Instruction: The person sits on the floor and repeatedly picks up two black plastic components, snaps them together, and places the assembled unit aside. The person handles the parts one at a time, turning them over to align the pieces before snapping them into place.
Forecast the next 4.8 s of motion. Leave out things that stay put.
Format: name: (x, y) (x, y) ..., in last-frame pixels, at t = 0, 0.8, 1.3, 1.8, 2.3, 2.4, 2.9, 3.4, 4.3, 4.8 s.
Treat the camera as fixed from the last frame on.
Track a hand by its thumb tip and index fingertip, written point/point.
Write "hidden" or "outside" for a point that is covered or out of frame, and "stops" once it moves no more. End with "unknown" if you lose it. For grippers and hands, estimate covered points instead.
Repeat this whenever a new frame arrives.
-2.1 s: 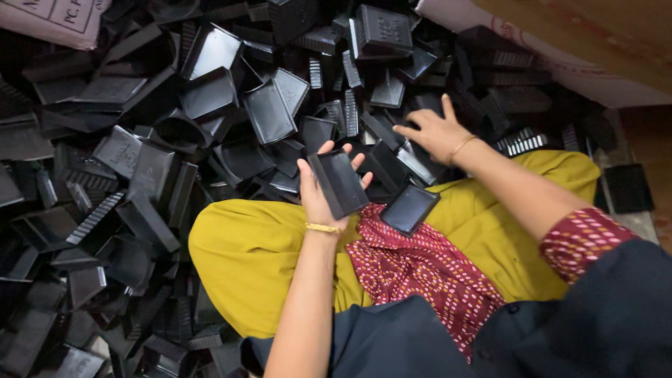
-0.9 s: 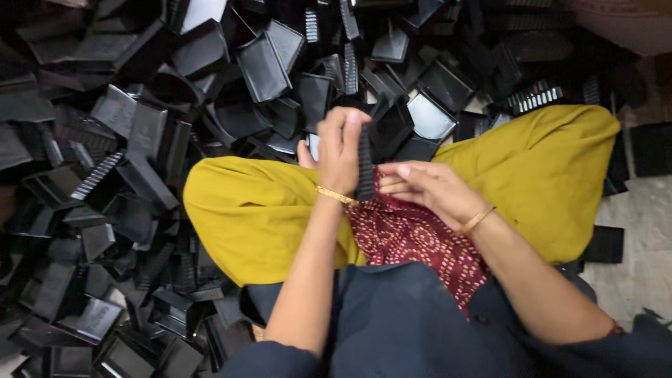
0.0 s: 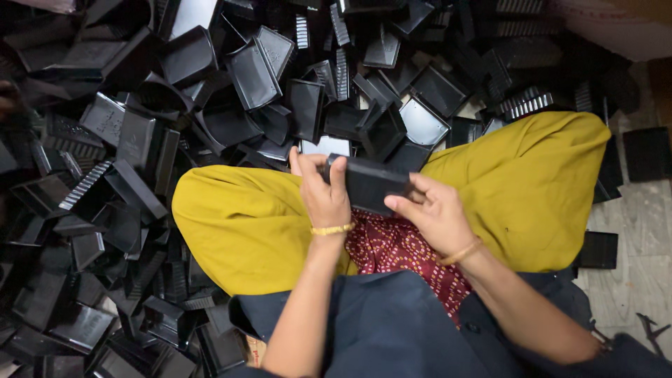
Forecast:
black plastic case half: hidden (326, 135) (332, 163) (374, 196) (379, 183) (376, 184) (360, 195) hidden hidden hidden
black plastic case half: (410, 158) (407, 147) (421, 140) (407, 172) (386, 180) (383, 182) (361, 200) hidden hidden hidden
black plastic case half: (253, 75) (253, 75) (253, 75) (253, 75) (253, 75) (253, 75) (253, 75) (251, 72) (442, 142) (417, 135)
black plastic case half: (276, 49) (276, 49) (276, 49) (276, 49) (276, 49) (276, 49) (276, 49) (276, 49) (285, 51) (289, 115)
left hand: (341, 156)/(326, 160) (313, 133)/(301, 104) (309, 138)/(316, 123) (355, 161)/(368, 149) (339, 160)/(367, 147) (336, 160)/(364, 145) (303, 156)/(330, 174) (295, 99)/(266, 83) (319, 75)/(326, 63) (307, 132)/(287, 91)
right hand: (388, 201)/(385, 179) (403, 166)/(404, 151) (414, 146)/(416, 125) (403, 194)/(417, 166) (380, 218)/(399, 165) (381, 224)/(395, 174) (386, 229)/(390, 192) (604, 20)/(571, 5) (458, 137)/(442, 127) (424, 170)/(425, 131)

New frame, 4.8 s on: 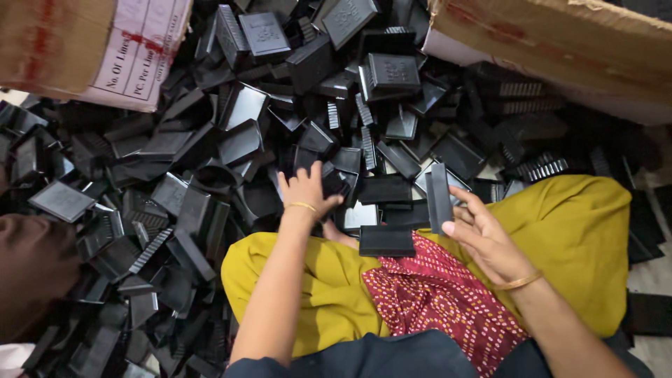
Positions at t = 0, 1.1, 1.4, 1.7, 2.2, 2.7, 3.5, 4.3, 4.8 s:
black plastic case half: (439, 198) (398, 244) (390, 248) (556, 56) hidden hidden hidden hidden hidden
black plastic case half: (320, 181) (394, 246) (387, 250) (553, 59) hidden hidden hidden hidden hidden
black plastic case half: hidden (322, 193) (322, 193) (322, 193) (350, 201) (390, 236) (400, 232) (474, 108) hidden
black plastic case half: hidden hidden hidden hidden (411, 222) (419, 218) (407, 230) (480, 104) hidden
black plastic case half: (369, 148) (369, 148) (369, 148) (369, 148) (369, 148) (369, 148) (369, 148) (369, 148) (378, 138)
left hand: (336, 193)/(318, 158) (364, 202)/(383, 207) (347, 213)/(357, 224) (375, 181)/(370, 187) (324, 200)/(321, 178) (361, 204)/(393, 191) (366, 201)/(397, 190) (360, 189)/(366, 192) (389, 153)/(371, 129)
right hand: (449, 229)/(448, 191) (414, 263)/(401, 236) (401, 269)/(405, 242) (548, 87)/(545, 88) (404, 210)/(399, 188) (412, 255)/(429, 219) (411, 268)/(417, 225) (481, 163)/(507, 169) (426, 207)/(437, 188)

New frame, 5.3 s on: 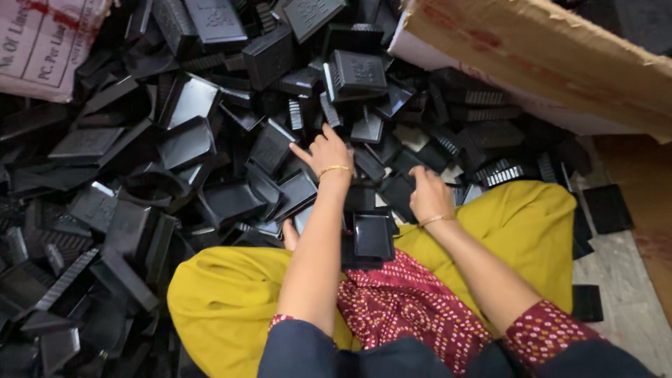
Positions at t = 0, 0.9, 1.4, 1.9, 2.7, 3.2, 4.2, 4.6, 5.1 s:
black plastic case half: (400, 194) (366, 218) (368, 226) (352, 231) hidden hidden hidden hidden hidden
black plastic case half: (338, 142) (358, 215) (364, 224) (351, 224) hidden hidden hidden hidden hidden
black plastic case half: hidden hidden hidden hidden (296, 145) (359, 220) (352, 220) hidden hidden
black plastic case half: hidden hidden hidden (366, 162) (369, 163) (378, 208) (356, 224) hidden hidden
black plastic case half: hidden hidden hidden hidden hidden hidden (307, 169) (324, 156) (320, 188)
left hand: (349, 151)/(324, 123) (339, 185)/(352, 170) (348, 189)/(368, 176) (319, 184)/(336, 200) (310, 153)/(286, 124) (333, 180)/(362, 177) (316, 185)/(332, 197) (357, 175)/(345, 172) (294, 180)/(300, 162)
right hand: (417, 189)/(414, 172) (361, 235)/(369, 192) (363, 228)/(374, 192) (358, 263)/(366, 239) (378, 170)/(382, 148) (374, 221)/(388, 203) (366, 245)/(373, 223) (637, 70)/(605, 55) (342, 195)/(345, 170)

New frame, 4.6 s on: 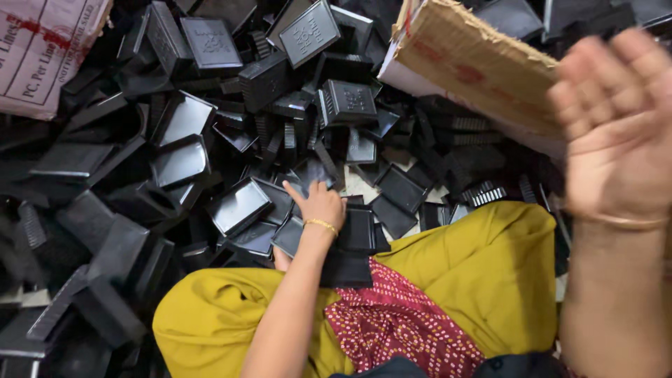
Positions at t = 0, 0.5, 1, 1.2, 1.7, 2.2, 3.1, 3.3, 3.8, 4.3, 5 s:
black plastic case half: (313, 176) (311, 208) (345, 239) (337, 235) (348, 240) (346, 243) hidden hidden hidden hidden hidden
black plastic case half: (357, 228) (352, 235) (366, 221) (384, 214) (355, 237) (349, 246) hidden hidden hidden hidden hidden
black plastic case half: hidden hidden hidden hidden hidden hidden (285, 219) (281, 222) (321, 192) (336, 207) (347, 229)
black plastic case half: hidden hidden hidden hidden (404, 187) (404, 187) (404, 187) (404, 187) (403, 183) (371, 202) (352, 224)
black plastic tray: hidden hidden hidden hidden hidden (343, 204) (333, 207) (347, 230) (370, 238) hidden hidden
left hand: (346, 195)/(334, 192) (285, 200)/(291, 182) (330, 203)/(342, 203) (311, 203)/(332, 200) (324, 205)/(347, 200) (324, 200)/(319, 215) (289, 204)/(284, 195) (331, 208)/(323, 189) (319, 210)/(306, 184) (307, 207)/(314, 173) (313, 199)/(338, 184)
right hand: (604, 102)/(576, 88) (330, 215)/(334, 190) (365, 243)/(375, 213) (375, 237)/(388, 197) (354, 254)/(361, 214) (359, 258)/(363, 238) (351, 209)/(349, 198) (359, 218)/(349, 207) (391, 207)/(395, 191) (387, 204)/(395, 176) (347, 243)/(365, 194)

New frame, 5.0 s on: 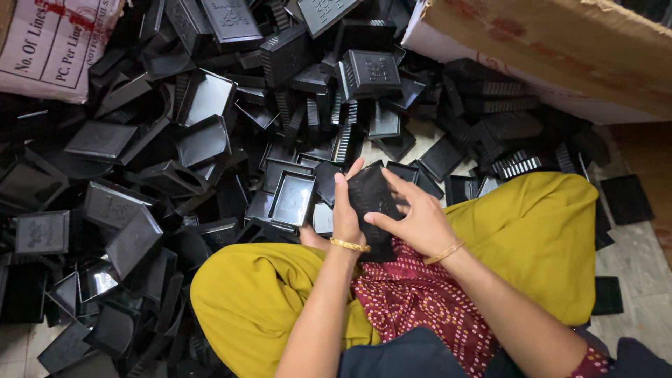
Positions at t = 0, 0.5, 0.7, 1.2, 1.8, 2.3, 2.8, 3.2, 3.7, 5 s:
black plastic case half: (376, 200) (363, 205) (364, 207) hidden hidden hidden hidden hidden hidden hidden
black plastic case half: (292, 198) (292, 198) (292, 198) (302, 195) (346, 196) (356, 209) (375, 166) hidden hidden hidden
black plastic case half: hidden hidden hidden (384, 205) (379, 182) (360, 212) (379, 163) hidden hidden hidden
left hand: (335, 175)/(360, 160) (335, 172)/(335, 189) (331, 169)/(330, 187) (335, 190)/(326, 185) (312, 169)/(342, 153) (316, 170)/(341, 183) (288, 167)/(309, 166) (81, 325)/(63, 326) outside (123, 364)/(116, 353)
right hand: (371, 219)/(388, 169) (377, 225)/(374, 216) (372, 222)/(387, 209) (405, 200)/(373, 164) (378, 202)/(387, 189) (373, 221)/(367, 215) (410, 180)/(427, 162) (577, 119)/(582, 97) (468, 195)/(475, 167) (464, 204)/(454, 174)

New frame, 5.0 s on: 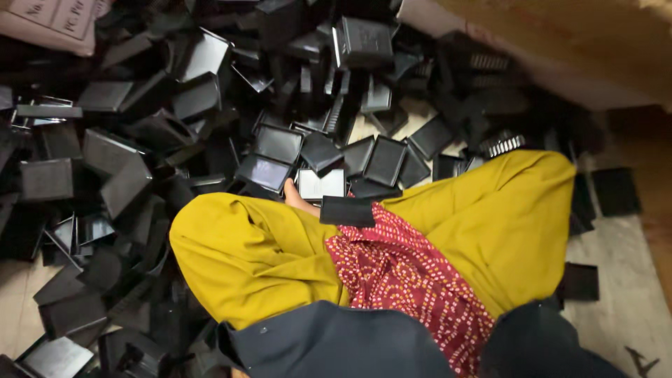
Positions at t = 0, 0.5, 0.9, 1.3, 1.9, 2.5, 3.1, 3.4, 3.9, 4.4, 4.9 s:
black plastic case: (320, 151) (320, 151) (334, 153) outside hidden hidden hidden hidden hidden hidden hidden
black plastic case half: hidden hidden hidden (280, 165) (304, 170) (311, 180) (339, 192) (335, 192) (339, 191) hidden hidden
black plastic case half: hidden hidden hidden hidden (355, 132) (357, 167) (345, 189) (342, 187) (342, 193) hidden hidden
black plastic case half: hidden hidden hidden hidden hidden hidden (266, 166) (266, 166) (266, 166) (271, 169) (313, 171)
left hand: (109, 295)/(104, 284) (95, 281)/(86, 269) (282, 160)/(282, 155) (320, 166)/(320, 165) (320, 170)/(319, 168) (285, 162)/(305, 145) (308, 160)/(325, 155) (305, 166)/(328, 154) (318, 155)/(311, 173) (288, 194)/(268, 175) (295, 179)/(291, 164)
right hand: (442, 174)/(435, 144) (442, 149)/(432, 122) (341, 156)/(353, 159) (549, 23)/(534, 29) (344, 149)/(343, 118) (372, 169)/(376, 145) (345, 196)/(349, 162) (336, 206)/(342, 169) (348, 202)/(353, 190) (466, 108)/(460, 105) (347, 207)/(338, 175)

